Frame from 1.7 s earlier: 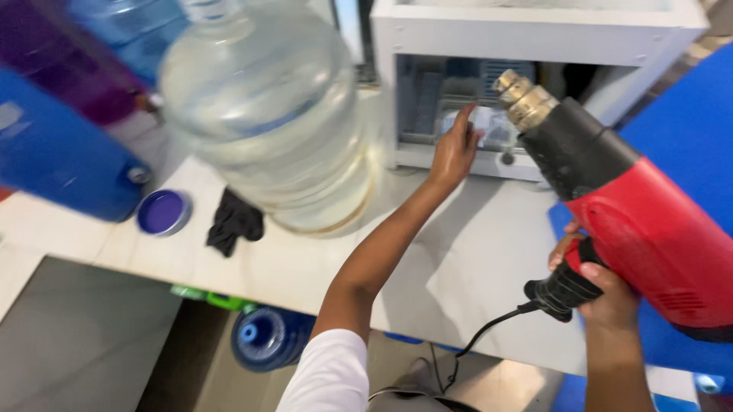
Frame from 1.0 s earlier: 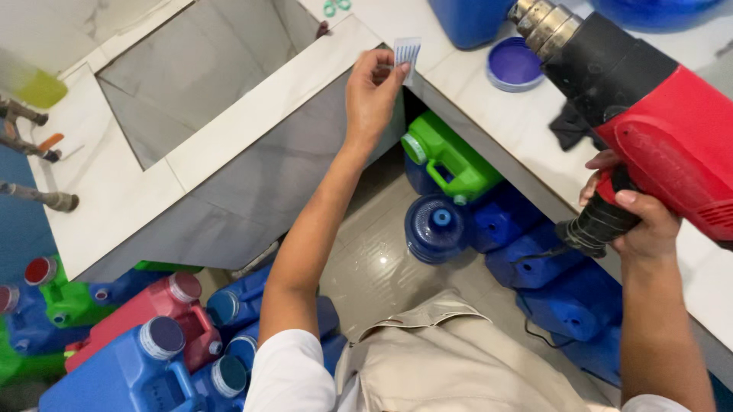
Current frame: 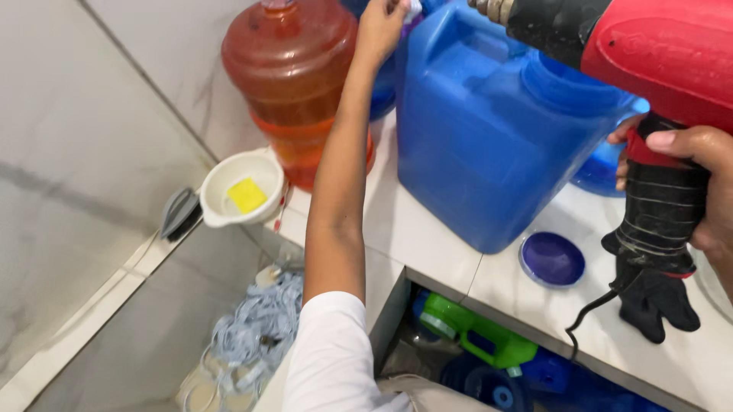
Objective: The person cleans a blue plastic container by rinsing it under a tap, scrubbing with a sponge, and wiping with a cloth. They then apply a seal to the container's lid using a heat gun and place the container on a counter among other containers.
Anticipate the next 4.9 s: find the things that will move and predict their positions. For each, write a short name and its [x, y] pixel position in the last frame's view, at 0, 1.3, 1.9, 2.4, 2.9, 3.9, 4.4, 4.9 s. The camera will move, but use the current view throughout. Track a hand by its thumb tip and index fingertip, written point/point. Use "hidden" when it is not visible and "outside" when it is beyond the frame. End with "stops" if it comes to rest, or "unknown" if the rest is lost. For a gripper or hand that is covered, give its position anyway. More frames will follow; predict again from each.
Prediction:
red and black heat gun: [653, 69] outside outside outside outside hidden hidden hidden
small white printed plastic seal: [411, 8] [443, 8] [442, 6] [470, 10] [528, 17] hidden hidden hidden
left hand: outside [443, 8]/outside [444, 7]/outside outside [606, 189]/[623, 163] [724, 241]/[729, 221] [528, 279]/[529, 263] [415, 308]/[418, 297]
right hand: [661, 141]/[623, 140] [563, 29]/[567, 23] [532, 8]/outside [504, 17]/[514, 3] outside unknown

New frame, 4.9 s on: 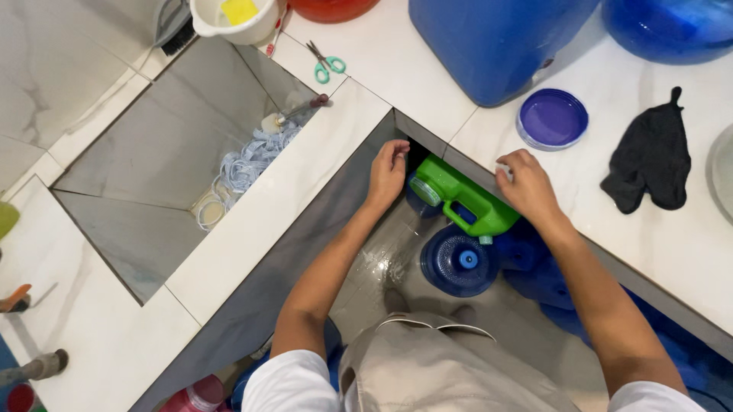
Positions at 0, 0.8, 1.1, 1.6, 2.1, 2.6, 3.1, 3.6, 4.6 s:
black and blue cloth: [649, 160] [604, 192] [446, 136] [259, 106] [260, 107] [442, 156] [607, 331] [666, 277] [606, 19]
left hand: [399, 154]/[406, 143] [495, 139]/[498, 126] [417, 120]/[443, 121] [298, 127]/[295, 129] [294, 140]/[289, 143] [448, 147]/[453, 143] [613, 280]/[644, 300] [640, 254]/[681, 227] [445, 25]/outside
right hand: [505, 168]/[506, 158] [601, 180]/[588, 169] [450, 132]/[441, 125] [243, 97]/[248, 96] [248, 93]/[262, 111] [449, 173]/[465, 135] [644, 333]/[666, 336] [714, 315]/[692, 287] [529, 39]/[586, 12]

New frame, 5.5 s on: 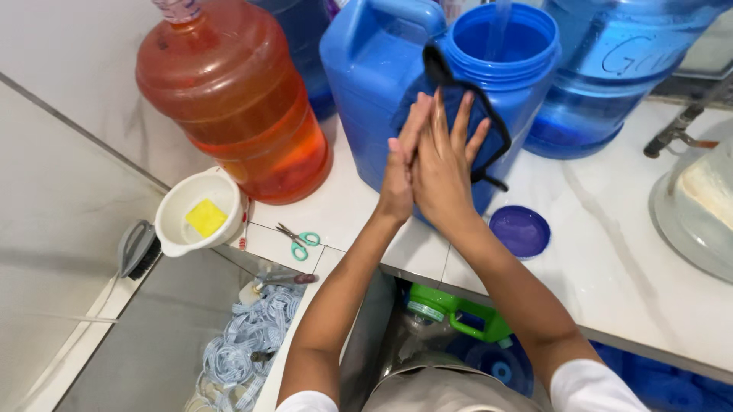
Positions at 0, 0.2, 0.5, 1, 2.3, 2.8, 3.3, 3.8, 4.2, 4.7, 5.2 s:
black and blue cloth: [464, 126] [445, 165] [400, 84] [411, 72] [456, 217] [569, 193] [525, 142] [572, 167] [618, 191] [601, 251] [531, 205]
round purple-blue lid: [520, 231] [520, 231] [520, 231] [520, 231] [520, 231] [520, 231] [520, 231] [520, 231] [520, 231] [515, 239] [489, 274]
left hand: [410, 164]/[427, 118] [454, 177]/[442, 135] [407, 87]/[405, 65] [403, 76]/[401, 55] [454, 218]/[436, 190] [517, 233]/[550, 211] [409, 96]/[398, 61] [407, 108]/[394, 72] [465, 220]/[449, 195] [533, 278]/[508, 222] [484, 305]/[470, 245]
right hand: [425, 154]/[430, 114] [521, 162]/[517, 140] [547, 114]/[561, 81] [546, 120]/[562, 88] [535, 133]/[546, 105] [598, 178]/[572, 155] [519, 105]/[504, 101] [467, 94]/[452, 97] [626, 180]/[624, 166] [602, 236]/[640, 222] [516, 189]/[533, 167]

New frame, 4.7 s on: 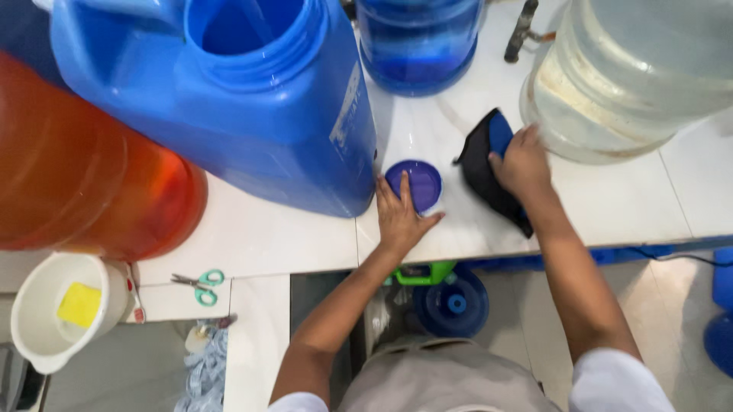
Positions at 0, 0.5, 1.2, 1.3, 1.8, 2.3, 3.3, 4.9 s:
black and blue cloth: [490, 166] [418, 143] [400, 193] [396, 198] [394, 189] [520, 193] [234, 237] hidden
round purple-blue lid: [413, 185] [395, 233] [293, 293] [296, 298] [364, 279] [379, 274] outside [452, 259]
round translucent blue water bottle: [451, 303] [451, 303] [451, 303] [451, 303] [451, 303] [451, 303] hidden [439, 331]
small blue bottle cap: [456, 303] [456, 303] [456, 303] [456, 303] [456, 303] [456, 303] hidden [431, 334]
left hand: [442, 215]/[401, 171] [401, 265]/[371, 211] [306, 315]/[265, 275] [309, 319]/[267, 278] [376, 293]/[331, 244] [382, 284]/[335, 244] outside/[183, 399] [394, 376]/[378, 356]
right hand: [486, 152]/[514, 126] [401, 132]/[408, 104] [378, 202]/[394, 173] [371, 203]/[390, 176] [399, 239]/[396, 212] [552, 208]/[556, 192] [199, 236]/[203, 210] [437, 348]/[417, 332]

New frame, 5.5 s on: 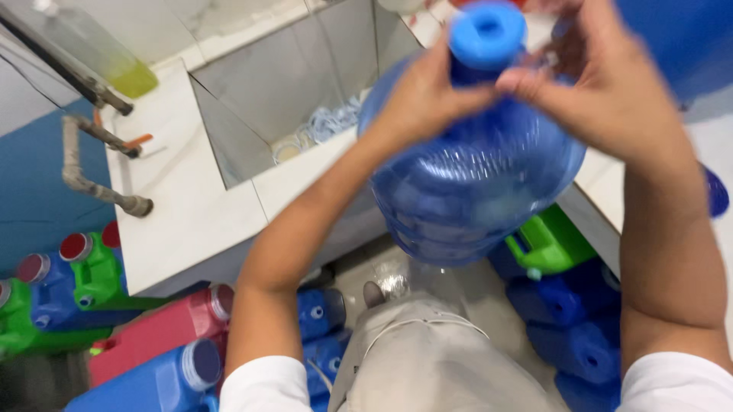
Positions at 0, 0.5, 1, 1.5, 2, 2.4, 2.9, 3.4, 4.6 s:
round translucent blue water bottle: [472, 160] [372, 104] [325, 78] [328, 77] [321, 83] [318, 85] [321, 72] [331, 76] [366, 63]
small blue bottle cap: [487, 32] [354, 18] [294, 12] [314, 23] [292, 35] [297, 27] [305, 15] [442, 33] [449, 25]
right hand: [514, 98]/[561, 27] outside outside outside/[296, 0] [279, 16]/[298, 30] [270, 11]/[288, 30] [310, 9]/[325, 26] [446, 45]/[452, 43] [613, 148]/[614, 150]

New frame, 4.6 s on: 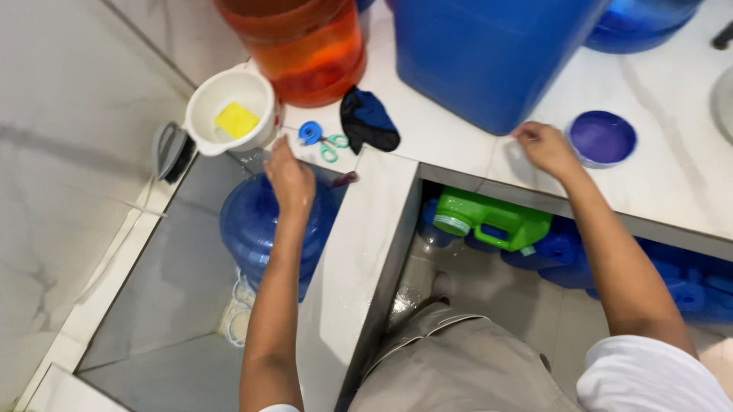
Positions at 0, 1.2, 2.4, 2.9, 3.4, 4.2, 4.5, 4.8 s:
round purple-blue lid: [602, 138] [485, 150] outside outside outside outside outside outside
round translucent blue water bottle: [273, 229] [317, 195] stops
left hand: [297, 154]/[287, 134] [453, 139]/[474, 139] outside outside outside outside stops
right hand: [512, 132]/[511, 131] [548, 5]/[529, 16] [492, 8]/outside [494, 6]/outside [531, 35]/outside [492, 11]/outside [486, 13]/[479, 2] [485, 21]/[480, 14]

